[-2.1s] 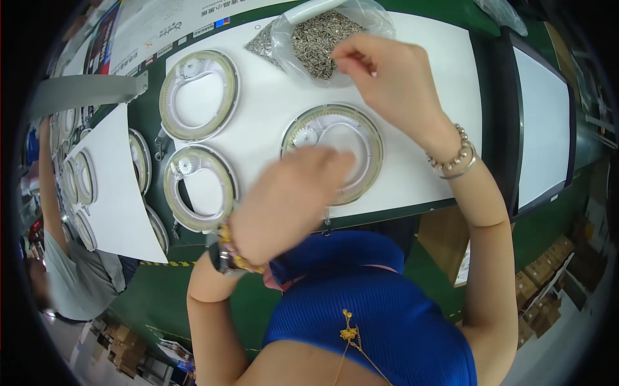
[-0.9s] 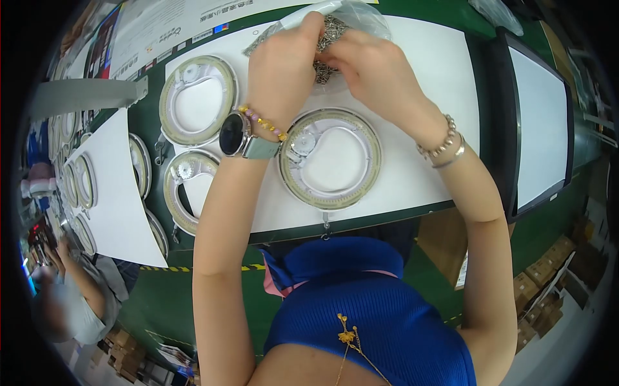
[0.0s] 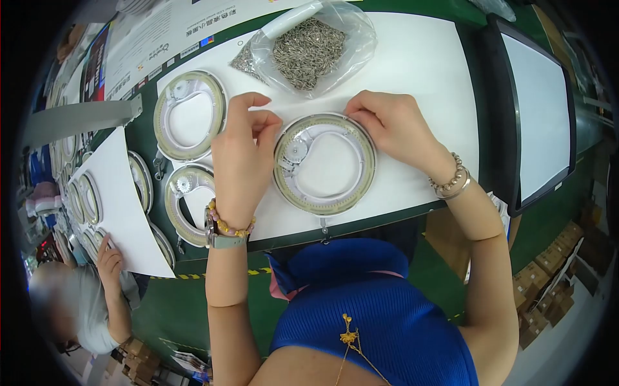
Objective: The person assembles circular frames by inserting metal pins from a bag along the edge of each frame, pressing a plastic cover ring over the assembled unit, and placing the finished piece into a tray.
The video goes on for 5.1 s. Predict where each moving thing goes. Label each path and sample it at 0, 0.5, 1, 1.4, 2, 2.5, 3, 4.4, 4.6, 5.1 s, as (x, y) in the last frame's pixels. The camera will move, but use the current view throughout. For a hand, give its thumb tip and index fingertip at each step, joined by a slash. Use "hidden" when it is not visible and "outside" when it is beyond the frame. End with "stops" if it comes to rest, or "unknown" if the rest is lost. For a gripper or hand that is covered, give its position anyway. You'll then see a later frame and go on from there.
small metal pin: hidden hidden hidden hidden hidden (266, 147) (272, 160) hidden hidden (272, 161)
small metal pin: hidden hidden hidden hidden hidden (349, 86) (372, 134) hidden hidden (370, 139)
left hand: (272, 123)/(263, 101) (273, 129)/(265, 110) (276, 129)/(268, 113) (274, 122)/(271, 105) (294, 63)/(300, 57) (258, 147)/(254, 141) (264, 161)/(257, 152) (295, 73)/(298, 72) (296, 68)/(300, 67) (264, 179)/(251, 173)
right hand: (352, 114)/(352, 112) (348, 120)/(346, 116) (328, 65)/(316, 60) (321, 64)/(315, 60) (322, 64)/(315, 63) (355, 83)/(355, 79) (380, 133)/(379, 131) (320, 63)/(319, 59) (327, 58)/(326, 53) (388, 110)/(376, 109)

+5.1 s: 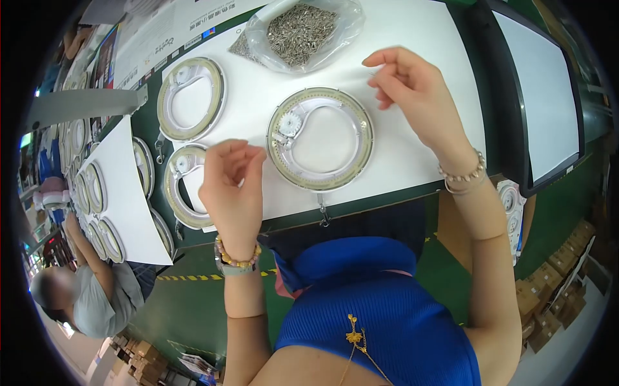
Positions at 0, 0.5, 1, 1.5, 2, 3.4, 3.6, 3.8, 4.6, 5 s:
small metal pin: (265, 152) (272, 163) (275, 166) (273, 165) hidden hidden hidden hidden hidden hidden
small metal pin: hidden hidden hidden hidden hidden (336, 93) (357, 144) (362, 167) (303, 190) (302, 189)
small metal pin: hidden hidden hidden hidden hidden hidden (361, 147) (366, 170) (361, 169) hidden
left hand: (257, 150)/(245, 144) (266, 167)/(251, 164) (267, 168)/(251, 165) (267, 168)/(251, 160) (226, 113)/(217, 94) (322, 91)/(329, 89) (347, 140)/(353, 137) (350, 168)/(349, 163) (295, 195)/(288, 197) (298, 191)/(292, 191)
right hand: (379, 75)/(367, 76) (395, 133)/(392, 128) (379, 142)/(381, 139) (318, 54)/(314, 49) (298, 50)/(301, 41) (372, 159)/(377, 142) (368, 154)/(372, 141) (374, 171)/(377, 165) (370, 179)/(365, 171) (431, 226)/(431, 221)

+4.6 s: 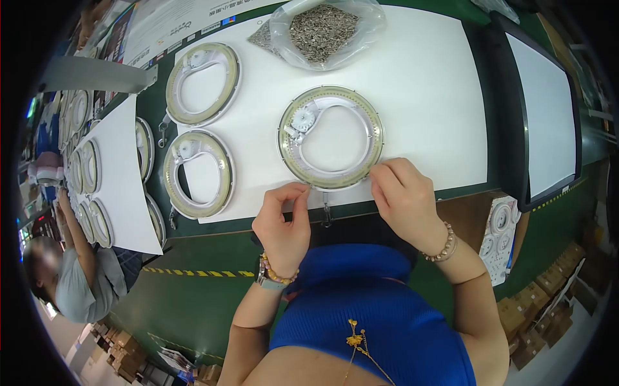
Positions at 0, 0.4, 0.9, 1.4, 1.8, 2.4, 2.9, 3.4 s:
left hand: (300, 192)/(294, 193) (306, 188)/(300, 186) (306, 42)/(305, 43) (312, 35)/(314, 29) (270, 124)/(267, 120) (313, 37)/(316, 37) (314, 31)/(319, 23) (289, 178)/(268, 161)
right hand: (378, 181)/(374, 173) (442, 227)/(443, 222) (440, 356)/(442, 356) (447, 370)/(453, 360) outside/(457, 381) outside outside outside/(477, 382)

